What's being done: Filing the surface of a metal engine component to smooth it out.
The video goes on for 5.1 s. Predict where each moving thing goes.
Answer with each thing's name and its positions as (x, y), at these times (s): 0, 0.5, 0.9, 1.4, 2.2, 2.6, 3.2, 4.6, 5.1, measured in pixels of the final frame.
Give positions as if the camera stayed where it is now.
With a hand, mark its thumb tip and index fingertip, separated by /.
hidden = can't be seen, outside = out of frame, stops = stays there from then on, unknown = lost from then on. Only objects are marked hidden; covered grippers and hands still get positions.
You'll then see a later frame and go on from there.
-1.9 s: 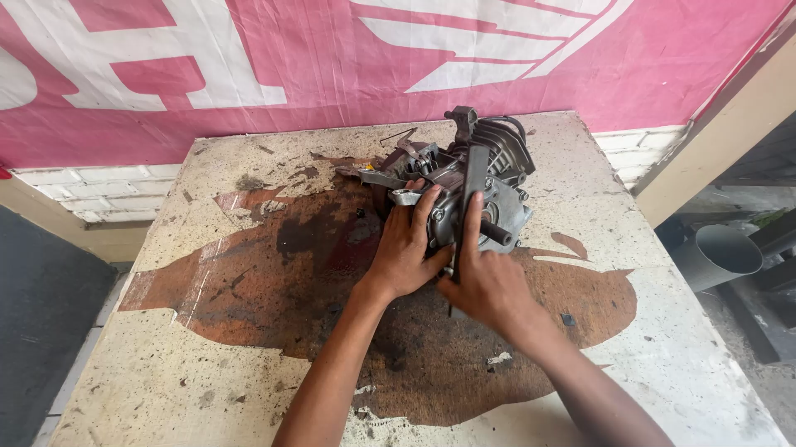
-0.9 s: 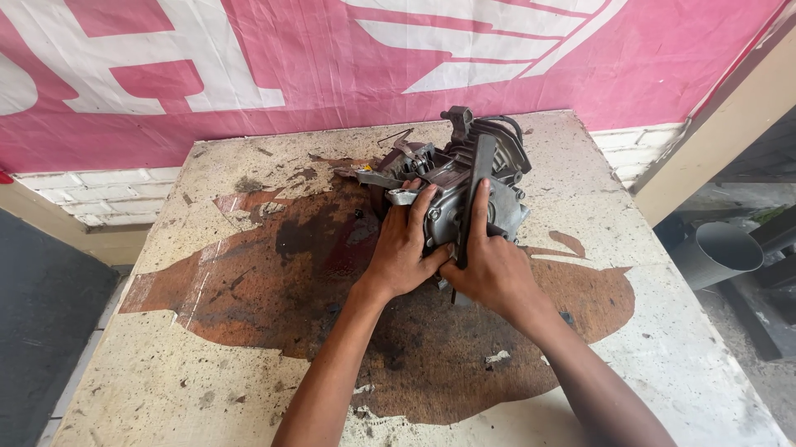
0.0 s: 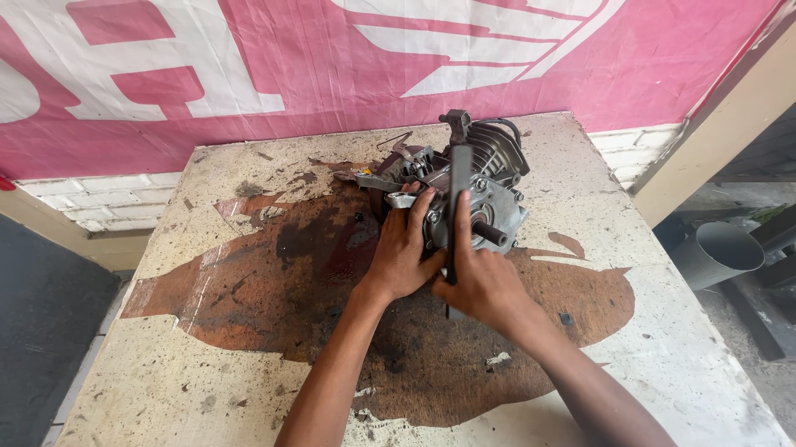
flat metal file: (456, 231) (457, 231) (465, 224) (470, 223) (467, 226) (470, 227) (463, 231) (471, 232) (477, 223)
right hand: (453, 280)/(472, 189) (455, 277)/(472, 189) (455, 267)/(479, 188) (456, 271)/(485, 184) (457, 274)/(479, 186) (456, 274)/(480, 187) (453, 279)/(475, 189) (442, 277)/(478, 189) (452, 265)/(487, 183)

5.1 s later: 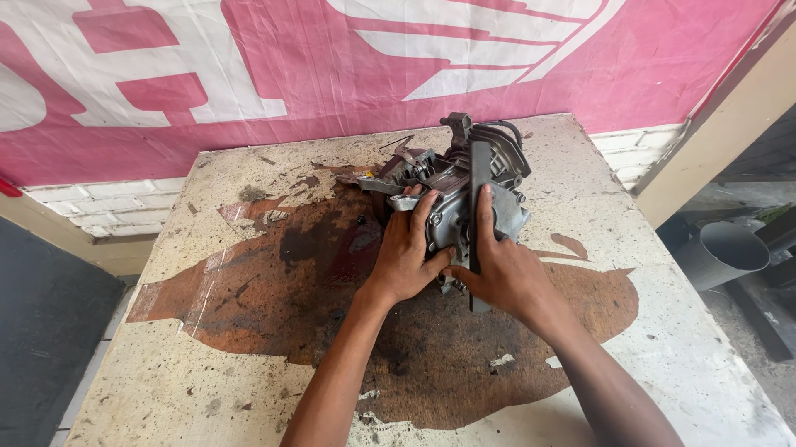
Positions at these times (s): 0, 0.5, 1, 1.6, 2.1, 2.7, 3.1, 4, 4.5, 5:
flat metal file: (479, 226) (477, 232) (462, 240) (473, 229) (467, 233) (467, 228) (474, 226) (470, 224) (457, 229) (464, 237)
right hand: (454, 268)/(488, 186) (455, 271)/(485, 190) (447, 285)/(474, 201) (461, 267)/(487, 191) (455, 272)/(479, 196) (456, 272)/(480, 190) (462, 268)/(486, 188) (454, 263)/(482, 188) (439, 270)/(469, 192) (446, 279)/(476, 200)

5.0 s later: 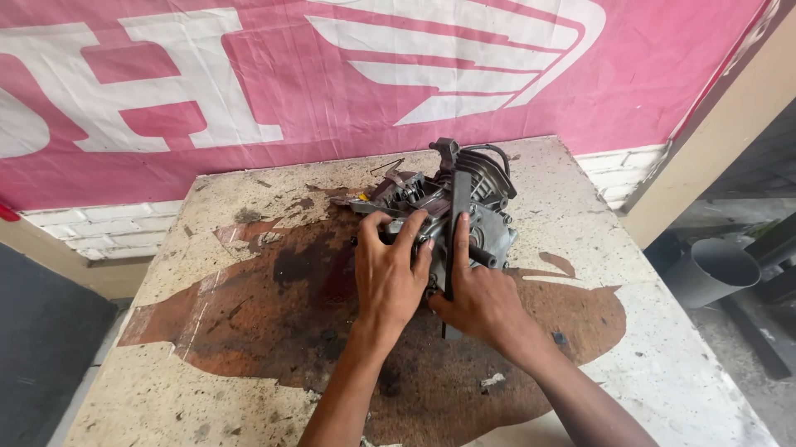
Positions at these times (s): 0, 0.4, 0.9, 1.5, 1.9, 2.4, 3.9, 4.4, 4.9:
flat metal file: (455, 253) (466, 242) (461, 249) (470, 242) (469, 243) (450, 257) (455, 250) (469, 242) (458, 251)
left hand: (429, 245)/(425, 213) (438, 245)/(430, 207) (444, 269)/(431, 214) (436, 287)/(429, 209) stops
right hand: (439, 295)/(466, 217) (450, 284)/(475, 207) (451, 290)/(471, 211) (458, 285)/(477, 204) (454, 284)/(476, 207) (445, 294)/(464, 212) (442, 287)/(468, 213) (455, 281)/(476, 207) (445, 288)/(468, 212)

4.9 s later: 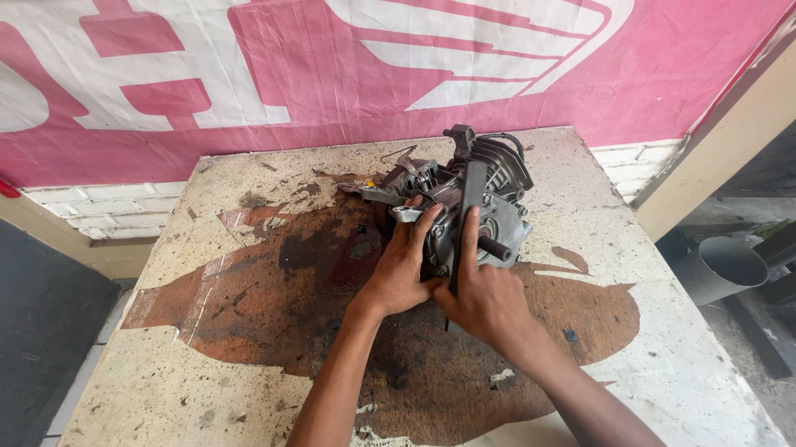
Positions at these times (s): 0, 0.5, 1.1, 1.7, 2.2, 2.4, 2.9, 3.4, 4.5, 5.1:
flat metal file: (464, 246) (474, 237) (456, 255) (477, 237) (457, 249) (477, 234) (457, 249) (472, 238) (471, 241) (463, 245)
right hand: (449, 284)/(476, 206) (461, 275)/(485, 195) (441, 290)/(472, 212) (457, 276)/(488, 199) (446, 284)/(476, 206) (458, 272)/(490, 197) (447, 282)/(476, 208) (455, 271)/(489, 202) (454, 270)/(487, 204) (452, 272)/(478, 205)

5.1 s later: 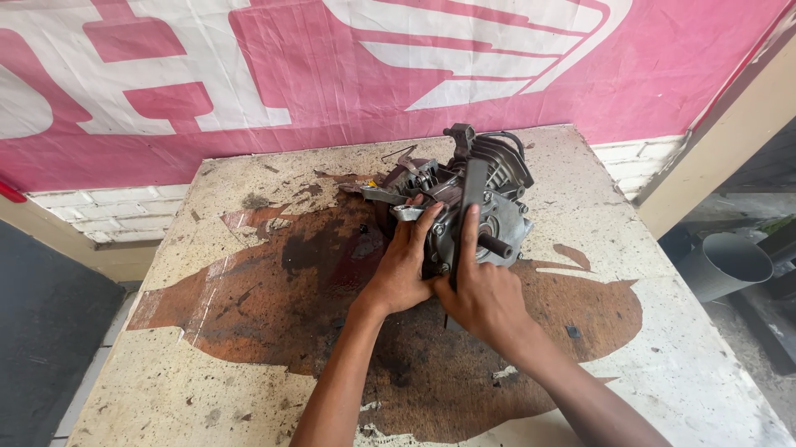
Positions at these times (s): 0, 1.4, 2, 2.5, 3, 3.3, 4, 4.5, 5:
flat metal file: (464, 243) (474, 236) (468, 238) (477, 232) (465, 244) (471, 237) (469, 232) (460, 239) (477, 230)
left hand: (443, 278)/(439, 203) (445, 280)/(438, 201) (449, 274)/(441, 199) (454, 275)/(442, 201) (445, 271)/(438, 202) (444, 258)/(438, 201) (432, 242)/(439, 209) stops

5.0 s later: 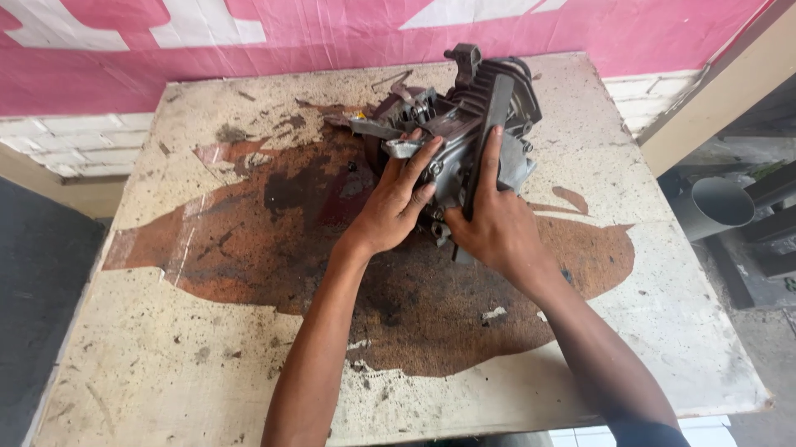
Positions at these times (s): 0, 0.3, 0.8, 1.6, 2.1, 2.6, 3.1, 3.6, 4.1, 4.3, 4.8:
flat metal file: (481, 169) (476, 170) (465, 181) (461, 186) (474, 172) (471, 176) (465, 184) (468, 181) (475, 177) (471, 176) (480, 173)
right hand: (459, 212)/(493, 128) (458, 214)/(488, 129) (452, 226)/(478, 138) (448, 225)/(478, 146) (454, 214)/(489, 135) (448, 218)/(486, 142) (447, 223)/(480, 144) (450, 216)/(483, 140) (456, 216)/(488, 138) stops

